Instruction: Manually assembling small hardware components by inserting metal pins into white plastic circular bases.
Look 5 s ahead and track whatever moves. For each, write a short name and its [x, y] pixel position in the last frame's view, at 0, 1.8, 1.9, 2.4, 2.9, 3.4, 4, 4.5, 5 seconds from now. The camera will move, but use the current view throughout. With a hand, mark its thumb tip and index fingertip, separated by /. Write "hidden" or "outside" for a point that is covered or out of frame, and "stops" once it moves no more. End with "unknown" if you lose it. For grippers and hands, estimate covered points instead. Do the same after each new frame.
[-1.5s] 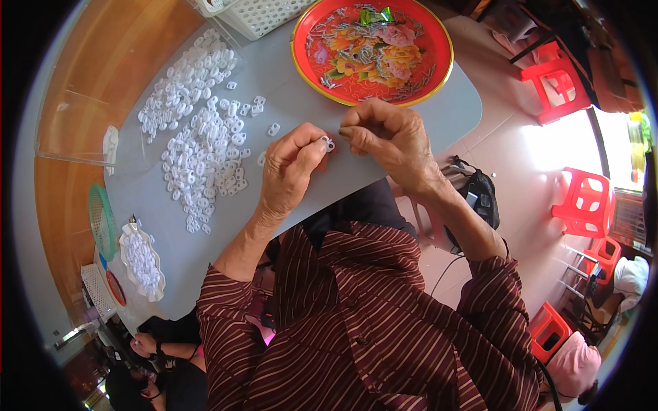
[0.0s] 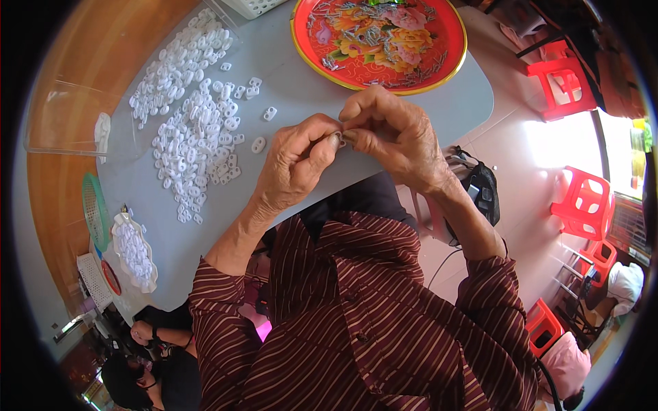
white plastic two-hole base: [338, 139] [350, 120] [341, 125] [337, 137] [341, 134] [340, 134] [339, 135] [342, 135] [345, 128]
white plastic oval cap: [258, 145] [258, 145] [258, 145] [293, 133] [329, 122] [335, 136] [328, 117] [338, 120] [342, 120]
small metal pin: [342, 136] [353, 117] [341, 122] hidden hidden hidden hidden hidden hidden
left hand: [335, 136]/[336, 138] [242, 123]/[242, 120] [248, 143]/[246, 135] [286, 142]/[285, 130] [319, 119]/[326, 123] [325, 144]/[326, 128] [317, 108]/[323, 100] [330, 108]/[333, 99] [331, 107]/[333, 105]
right hand: [352, 135]/[349, 116] [354, 129]/[354, 124] [348, 134]/[349, 127] [342, 146]/[344, 134] [350, 135]/[346, 119] [355, 131]/[352, 120] [348, 138]/[351, 110] [351, 137]/[355, 106] [355, 128]/[362, 103]

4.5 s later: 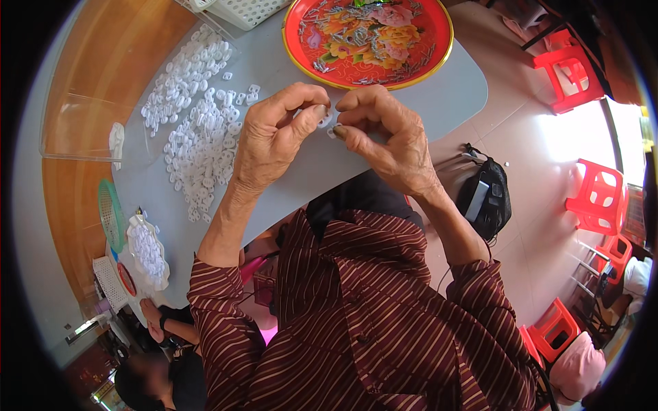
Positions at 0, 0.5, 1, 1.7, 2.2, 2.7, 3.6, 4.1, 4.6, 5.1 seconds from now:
white plastic two-hole base: [333, 133] [336, 126] [336, 124] [339, 114] [338, 123] [340, 128] [344, 122] hidden hidden hidden
white plastic oval cap: [325, 118] [329, 118] [332, 115] [336, 107] [337, 115] [339, 123] [343, 118] hidden hidden hidden
left hand: [320, 108]/[323, 100] [319, 107]/[324, 105] [324, 115]/[327, 114] [325, 102]/[326, 107] [325, 109]/[323, 113] [327, 116]/[332, 113] [329, 111]/[331, 124] [349, 122]/[346, 129] [359, 124]/[368, 114] [361, 126]/[365, 119]
right hand: [343, 134]/[344, 105] [346, 125]/[351, 101] [345, 123]/[351, 100] [345, 123]/[351, 95] [335, 137]/[338, 100] [339, 141]/[343, 117] [344, 124]/[347, 108] [262, 4]/[260, 1] [245, 111]/[232, 113] [267, 105]/[263, 103]

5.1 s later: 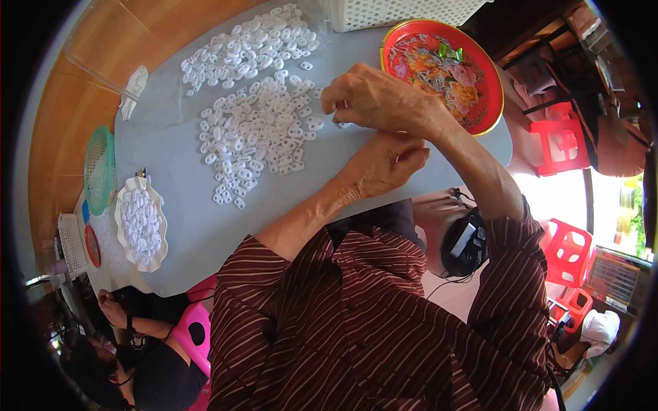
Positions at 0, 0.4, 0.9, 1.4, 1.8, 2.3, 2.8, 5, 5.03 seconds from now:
white plastic two-hole base: hidden hidden [397, 101] [400, 120] [399, 130] [403, 134] [404, 136] [406, 142] [405, 143]
left hand: [424, 157]/[424, 152] [422, 162]/[417, 161] [399, 116]/[401, 124] [400, 119]/[401, 129] [393, 126]/[395, 138] [399, 130]/[397, 141] [402, 132]/[399, 143] [403, 137]/[400, 144] [403, 137]/[400, 145]
right hand: [341, 109]/[336, 106] [355, 115]/[350, 113] [409, 102]/[399, 91] [415, 120]/[409, 116] [430, 58]/[428, 55] [429, 63]/[431, 62] [431, 65]/[429, 62] [425, 142]/[422, 131] [423, 142]/[421, 131]

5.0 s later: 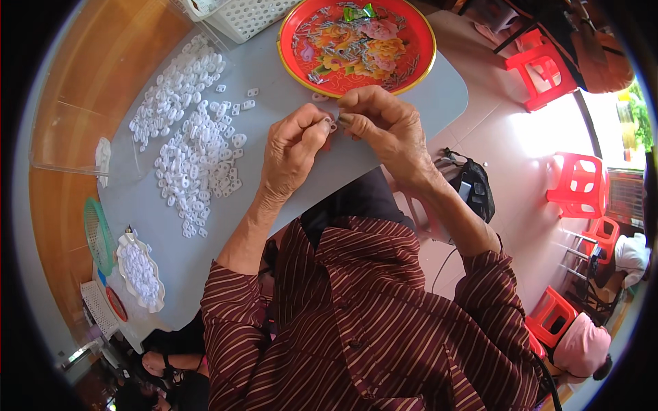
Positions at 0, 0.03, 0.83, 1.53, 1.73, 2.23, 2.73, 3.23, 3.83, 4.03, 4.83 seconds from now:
white plastic two-hole base: [330, 124] [330, 126] [332, 131] [333, 134] [335, 132] [341, 132] [342, 125] [338, 124] [338, 131] stops
white plastic oval cap: [320, 97] [320, 97] [320, 97] [320, 97] [320, 97] [320, 97] [320, 97] [320, 97] [309, 106] [306, 108] [305, 122]
left hand: [323, 121]/[326, 129] [322, 121]/[326, 129] [324, 125]/[329, 132] [326, 127]/[331, 133] [329, 129]/[332, 132] [336, 130]/[335, 135] [335, 129]/[336, 132] [333, 129]/[329, 127] [314, 127]/[320, 112] [297, 124]/[303, 110] [303, 128]/[303, 114]
right hand: [347, 117]/[342, 107] [346, 118]/[341, 108] [344, 128]/[343, 111] [345, 131]/[345, 114] [346, 130]/[347, 115] [349, 126]/[348, 126] [352, 116]/[351, 122] [344, 126]/[349, 123] [344, 133]/[349, 129] [345, 131]/[349, 129] [344, 134]/[344, 128]

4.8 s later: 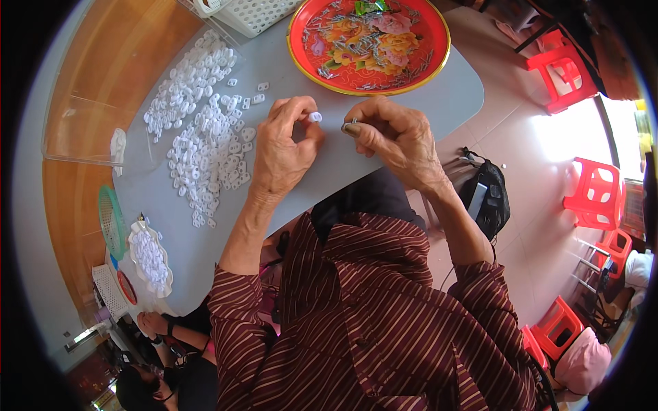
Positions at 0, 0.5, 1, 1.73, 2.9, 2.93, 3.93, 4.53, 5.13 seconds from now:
white plastic two-hole base: [347, 126] [350, 124] [348, 129] [351, 124] [352, 129] [352, 129] [355, 135] [352, 74] hidden
white plastic oval cap: [315, 117] [341, 120] [335, 112] [347, 112] [353, 121] [352, 122] [354, 132] [352, 71] hidden
left hand: [313, 123]/[312, 109] [338, 122]/[343, 112] [327, 107]/[342, 116] [340, 109]/[348, 114] [339, 118]/[334, 128] [339, 118]/[333, 129] [344, 128]/[339, 139] [348, 123]/[351, 131] [366, 132]/[364, 133]
right hand: [352, 130]/[353, 124] [354, 128]/[348, 116] [356, 130]/[352, 107] [360, 125]/[357, 102] [348, 142]/[352, 113] [348, 142]/[353, 114] [351, 144]/[360, 129] [361, 72]/[359, 69] [272, 78]/[270, 77]

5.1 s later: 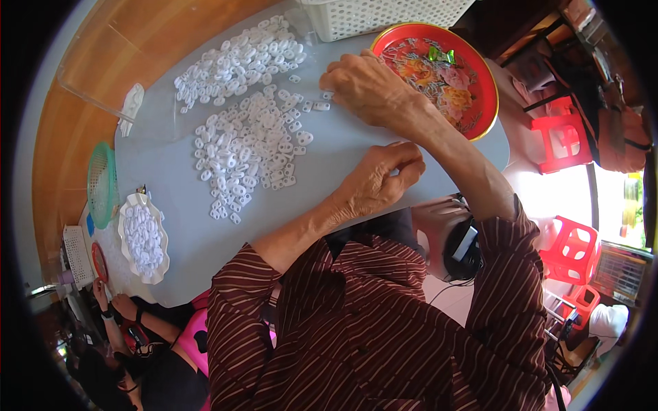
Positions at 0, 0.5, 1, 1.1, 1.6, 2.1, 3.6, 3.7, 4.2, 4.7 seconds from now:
white plastic two-hole base: [327, 96] [334, 90] [396, 133] [400, 139] [407, 149] [408, 165] [390, 163] [399, 165] [411, 160] [414, 162]
left hand: [418, 168]/[414, 168] [414, 164]/[414, 169] [377, 120]/[386, 149] [384, 124]/[391, 148] [399, 149]/[404, 157] [405, 163]/[401, 175] [386, 159]/[387, 168] [394, 162]/[394, 171] [405, 161]/[399, 167] [409, 163]/[402, 168]
right hand: [336, 89]/[333, 87] [348, 91]/[351, 89] [407, 134]/[402, 128] [410, 140]/[403, 133] [416, 141]/[410, 135] [394, 94]/[392, 88] [421, 172]/[419, 159] [425, 166]/[421, 154] [420, 155]/[420, 141] [425, 159]/[423, 151]

